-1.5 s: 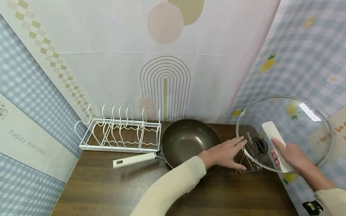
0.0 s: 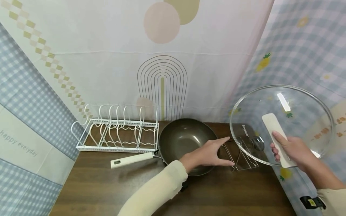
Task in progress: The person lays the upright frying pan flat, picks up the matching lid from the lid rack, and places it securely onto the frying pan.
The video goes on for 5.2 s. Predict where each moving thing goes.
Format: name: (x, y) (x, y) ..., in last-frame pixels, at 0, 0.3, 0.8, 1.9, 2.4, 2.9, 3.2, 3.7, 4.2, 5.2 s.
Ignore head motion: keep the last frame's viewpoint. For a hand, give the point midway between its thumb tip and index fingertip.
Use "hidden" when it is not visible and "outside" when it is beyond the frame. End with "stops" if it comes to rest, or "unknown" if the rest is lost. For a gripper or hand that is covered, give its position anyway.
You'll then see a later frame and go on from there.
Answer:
glass pan lid with white handle: (282, 126) (278, 126) (266, 128) (244, 131) (237, 131) (230, 132) (226, 132) (218, 136) (212, 139) (200, 142)
left hand: (233, 149) (227, 150) (218, 150) (200, 152) (191, 153) (181, 157) (174, 156) (162, 155) (152, 154) (151, 155)
right hand: (272, 141) (270, 141) (261, 142) (244, 143) (238, 144) (230, 144) (227, 145) (221, 147) (215, 150) (205, 152)

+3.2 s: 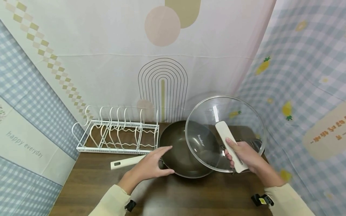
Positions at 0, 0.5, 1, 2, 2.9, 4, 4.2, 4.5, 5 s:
glass pan lid with white handle: (225, 134) (218, 138) (212, 141) (200, 144) (195, 146) (191, 147) stops
left hand: (174, 158) (162, 157) (152, 156) (151, 157) (152, 157) (150, 157) stops
right hand: (227, 147) (221, 149) (215, 152) (205, 154) (200, 153) (196, 147) stops

